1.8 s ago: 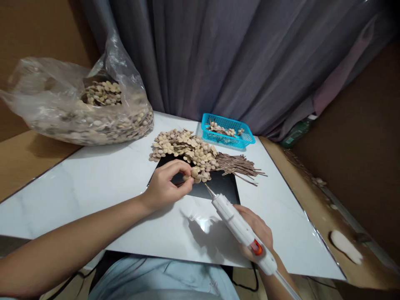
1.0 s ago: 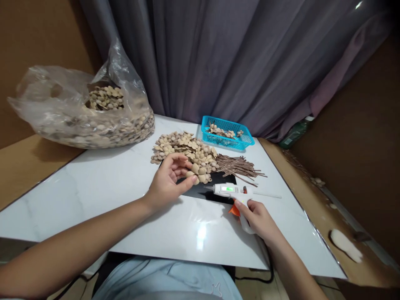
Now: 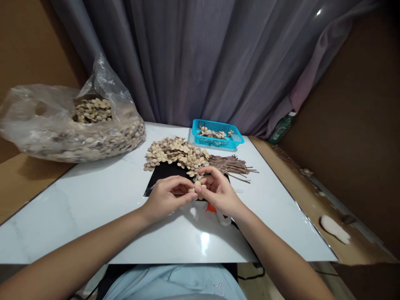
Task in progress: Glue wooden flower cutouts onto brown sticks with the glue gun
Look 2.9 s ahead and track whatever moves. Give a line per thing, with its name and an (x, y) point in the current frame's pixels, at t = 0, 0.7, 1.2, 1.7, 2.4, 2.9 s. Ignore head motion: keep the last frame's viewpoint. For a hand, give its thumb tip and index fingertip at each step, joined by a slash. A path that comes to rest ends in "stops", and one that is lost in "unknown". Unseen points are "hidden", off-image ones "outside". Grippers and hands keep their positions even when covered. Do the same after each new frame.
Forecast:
left hand: (195, 196)/(195, 191) (196, 192)/(190, 186) (194, 187)/(190, 185) (193, 185)/(187, 184) stops
right hand: (196, 189)/(198, 174) (216, 167)/(208, 173) (196, 192)/(199, 182) (214, 174)/(209, 179) (200, 201)/(197, 197) (201, 199)/(197, 193)

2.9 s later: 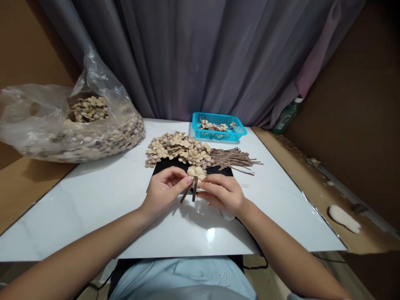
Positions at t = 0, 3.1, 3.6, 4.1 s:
white hot glue gun with orange trigger: (226, 213) (226, 213) (223, 195) (275, 165)
right hand: (202, 193)/(198, 188) (227, 198)/(236, 214) (221, 203)/(233, 213) (246, 178)/(245, 175)

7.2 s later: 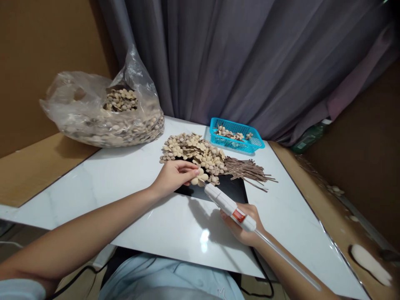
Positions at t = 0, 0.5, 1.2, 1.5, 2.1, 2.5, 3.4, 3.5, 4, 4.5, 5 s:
white hot glue gun with orange trigger: (230, 208) (227, 213) (229, 209) (229, 210) (227, 211) (228, 210) (226, 209) (225, 209) (222, 206) (221, 205) (229, 210)
wooden flower cutout: (199, 178) (199, 177) (200, 178) (199, 176) (197, 172) (198, 175) (197, 172) (197, 171) (196, 168) (199, 173) (201, 177)
left hand: (202, 172)/(200, 169) (202, 171)/(200, 168) (203, 173)/(201, 169) (202, 172)/(200, 168) (200, 167)/(197, 165) (202, 169)/(200, 167) (200, 168)/(198, 165) (199, 165)/(197, 163) (197, 162)/(194, 159) (200, 169)/(197, 165) (202, 170)/(199, 169)
right hand: (223, 215)/(224, 221) (225, 218)/(227, 225) (226, 214)/(227, 220) (226, 214)/(228, 221) (227, 216)/(229, 223) (226, 213)/(227, 220) (225, 212)/(227, 221) (224, 213)/(227, 222) (219, 202)/(231, 218) (224, 192)/(239, 209) (248, 181)/(242, 180)

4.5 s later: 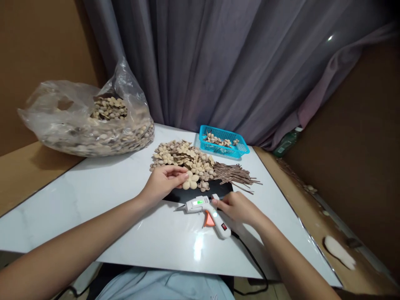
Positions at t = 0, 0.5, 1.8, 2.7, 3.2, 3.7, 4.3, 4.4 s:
wooden flower cutout: (190, 180) (191, 184) (191, 190) (202, 212) (189, 206) (203, 221) (198, 217) (196, 213)
small bunch of brown sticks: hidden (229, 187) (213, 189) (199, 189) (204, 190) (198, 196) (205, 191) (209, 189)
left hand: (191, 176)/(188, 173) (193, 177)/(189, 176) (194, 182)/(197, 189) (202, 205)/(203, 211) (194, 196)/(190, 207) (202, 213)/(198, 220) (201, 208)/(198, 219) (198, 203)/(198, 214)
right hand: (214, 198)/(229, 213) (236, 185)/(231, 184) (213, 178)/(210, 175) (199, 185)/(200, 181) (211, 180)/(211, 178) (198, 194)/(196, 192) (213, 180)/(215, 179) (218, 178)/(219, 177)

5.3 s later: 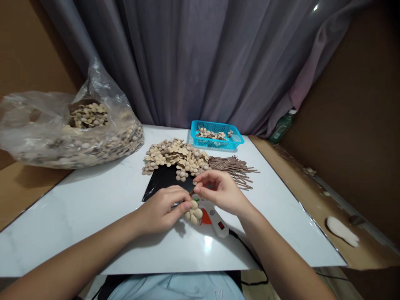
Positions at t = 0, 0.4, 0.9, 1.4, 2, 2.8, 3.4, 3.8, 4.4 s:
wooden flower cutout: (193, 212) (191, 217) (190, 217) (191, 209) (190, 209) (189, 212) (184, 184) (185, 188) (186, 199)
small bunch of brown sticks: (193, 192) (197, 189) (200, 186) (197, 188) (195, 189) (199, 182) (218, 163) (185, 213) (179, 214)
left hand: (190, 204)/(190, 212) (190, 209)/(190, 217) (189, 208)/(192, 217) (188, 201)/(189, 208) (187, 200)/(188, 208) (185, 203)/(191, 210) (181, 180)/(181, 186) (184, 184)/(184, 187) (188, 193)/(188, 193)
right hand: (194, 190)/(194, 184) (204, 179)/(210, 174) (209, 175)/(216, 170) (203, 179)/(209, 176) (202, 185)/(205, 181) (210, 175)/(213, 174) (229, 164)/(236, 162) (200, 204)/(207, 198) (192, 206)/(199, 199)

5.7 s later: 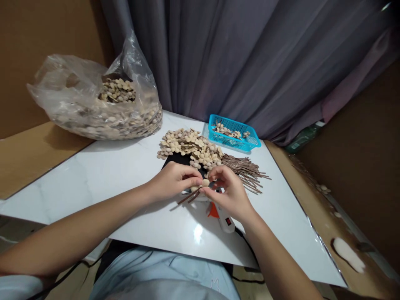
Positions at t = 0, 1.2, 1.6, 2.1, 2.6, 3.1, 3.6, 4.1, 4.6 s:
wooden flower cutout: (200, 184) (207, 181) (208, 181) (208, 186) (206, 176) (206, 175) (207, 181) (204, 181) (203, 182)
small bunch of brown sticks: (188, 198) (198, 199) (202, 196) (209, 199) (209, 189) (208, 191) (206, 198) stops
left hand: (201, 181)/(202, 184) (208, 188)/(206, 178) (208, 182)/(206, 171) (207, 182)/(210, 179) (205, 176)/(202, 168) (206, 177)/(201, 170) (208, 181)/(203, 177) stops
right hand: (202, 190)/(210, 179) (208, 190)/(210, 171) (211, 184)/(212, 177) (211, 183)/(214, 177) (213, 182)/(217, 175) (210, 184)/(213, 174) (209, 186)/(210, 173) (208, 193)/(208, 180) (214, 181)/(211, 175)

